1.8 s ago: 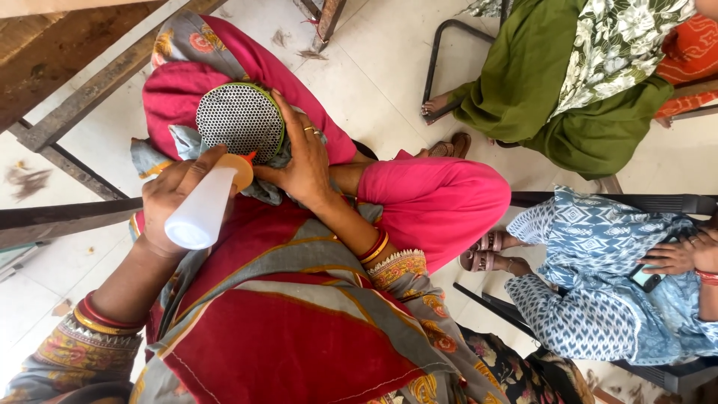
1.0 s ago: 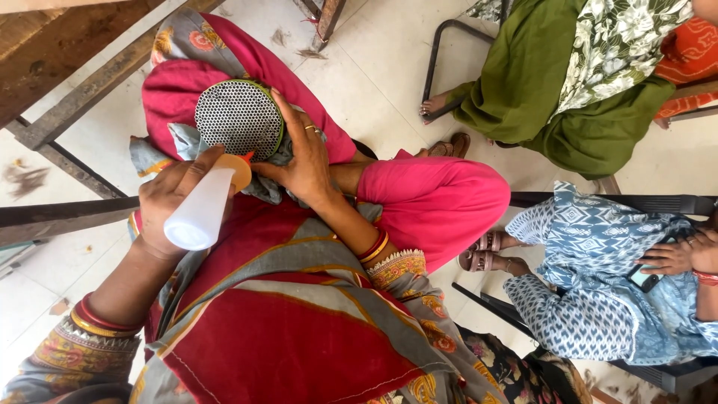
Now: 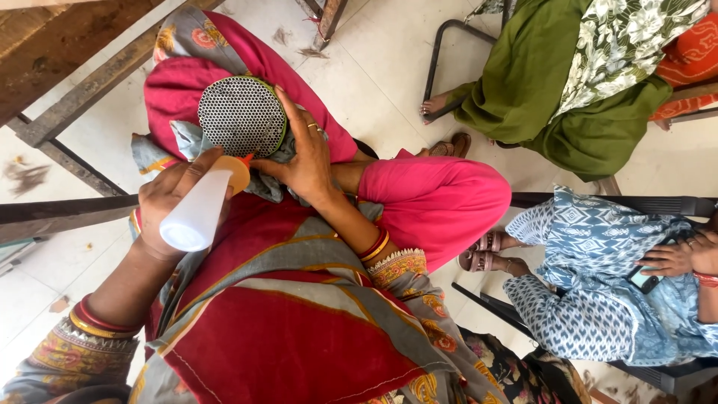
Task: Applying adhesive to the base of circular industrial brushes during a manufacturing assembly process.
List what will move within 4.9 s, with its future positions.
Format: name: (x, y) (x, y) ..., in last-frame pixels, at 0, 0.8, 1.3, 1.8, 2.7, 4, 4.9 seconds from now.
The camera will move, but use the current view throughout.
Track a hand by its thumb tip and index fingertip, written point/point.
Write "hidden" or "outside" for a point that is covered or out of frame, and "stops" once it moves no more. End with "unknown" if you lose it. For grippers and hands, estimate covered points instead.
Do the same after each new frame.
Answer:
white squeeze bottle with orange nozzle: (203, 204) (196, 210) (200, 210) (202, 209) (204, 204) (216, 150) (215, 160)
left hand: (230, 183)/(219, 157) (227, 188)/(215, 161) (227, 190)/(217, 159) (228, 191)/(217, 161) (236, 185)/(221, 153) (246, 128)/(233, 100) (247, 138)/(233, 108)

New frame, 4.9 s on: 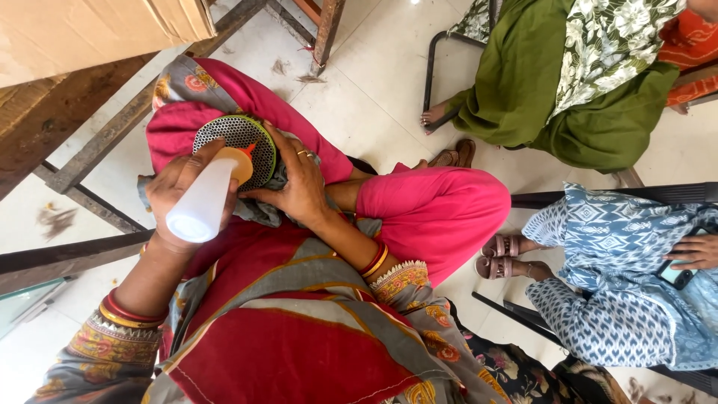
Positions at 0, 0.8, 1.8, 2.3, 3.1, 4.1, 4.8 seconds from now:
white squeeze bottle with orange nozzle: (208, 195) (208, 195) (210, 203) (206, 210) (217, 203) stops
left hand: (237, 171)/(221, 146) (234, 174)/(218, 152) (235, 182)/(220, 162) (236, 189)/(215, 155) (242, 182)/(222, 148) (244, 188)/(223, 155) (239, 189)/(222, 158)

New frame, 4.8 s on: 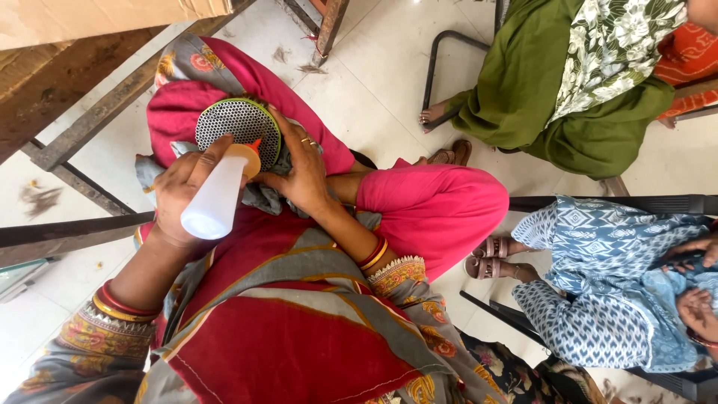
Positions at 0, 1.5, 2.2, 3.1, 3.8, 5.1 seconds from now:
white squeeze bottle with orange nozzle: (219, 192) (214, 200) (213, 205) (211, 208) (211, 212) (208, 214)
left hand: (243, 174)/(229, 142) (241, 183)/(223, 144) (239, 186)/(223, 150) (239, 191)/(219, 153) (234, 192)/(219, 160) (234, 195)/(216, 161)

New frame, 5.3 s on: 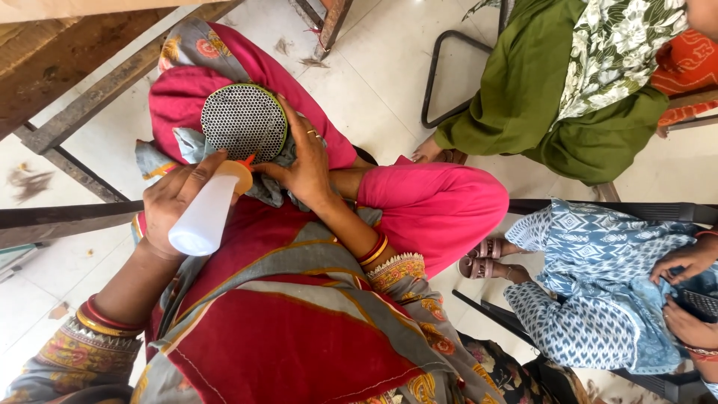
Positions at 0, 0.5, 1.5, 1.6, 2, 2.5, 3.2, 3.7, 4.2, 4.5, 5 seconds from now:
white squeeze bottle with orange nozzle: (209, 208) (207, 210) (209, 209) (204, 212) (207, 213) (208, 218) (192, 168) (218, 160) stops
left hand: (238, 190)/(221, 153) (237, 192)/(221, 155) (237, 190)/(220, 156) (234, 193)/(217, 158) (229, 194)/(217, 164) (236, 198)/(220, 164) (225, 153)/(222, 134) (247, 140)/(232, 109) stops

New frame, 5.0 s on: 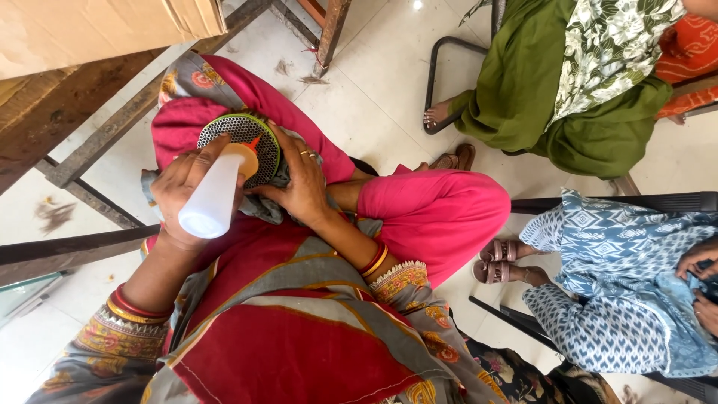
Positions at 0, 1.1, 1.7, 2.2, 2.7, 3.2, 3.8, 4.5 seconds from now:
white squeeze bottle with orange nozzle: (217, 191) (221, 193) (220, 195) (219, 199) (216, 200) (215, 205) (212, 215) (225, 199)
left hand: (244, 168)/(227, 144) (242, 173)/(229, 148) (243, 176)/(228, 152) (241, 181)/(226, 151) (240, 182)/(223, 150) (239, 187)/(222, 154) (239, 190)/(220, 157) (247, 181)/(230, 148)

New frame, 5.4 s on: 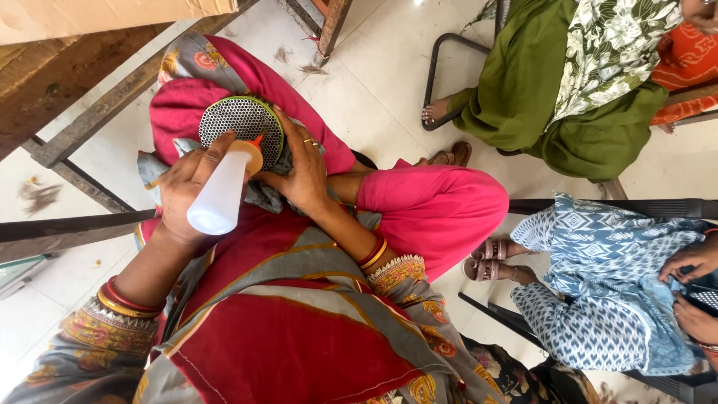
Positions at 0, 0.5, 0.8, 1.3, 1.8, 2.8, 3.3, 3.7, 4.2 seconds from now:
white squeeze bottle with orange nozzle: (224, 187) (220, 189) (219, 192) (217, 193) (217, 198) (214, 203) (213, 205) (210, 208) (208, 212)
left hand: (246, 168)/(230, 132) (243, 170)/(231, 141) (243, 172)/(227, 136) (242, 177)/(225, 137) (242, 179)/(221, 140) (238, 185)/(222, 149) (237, 186)/(221, 153) (236, 188)/(220, 157) (233, 191)/(217, 163)

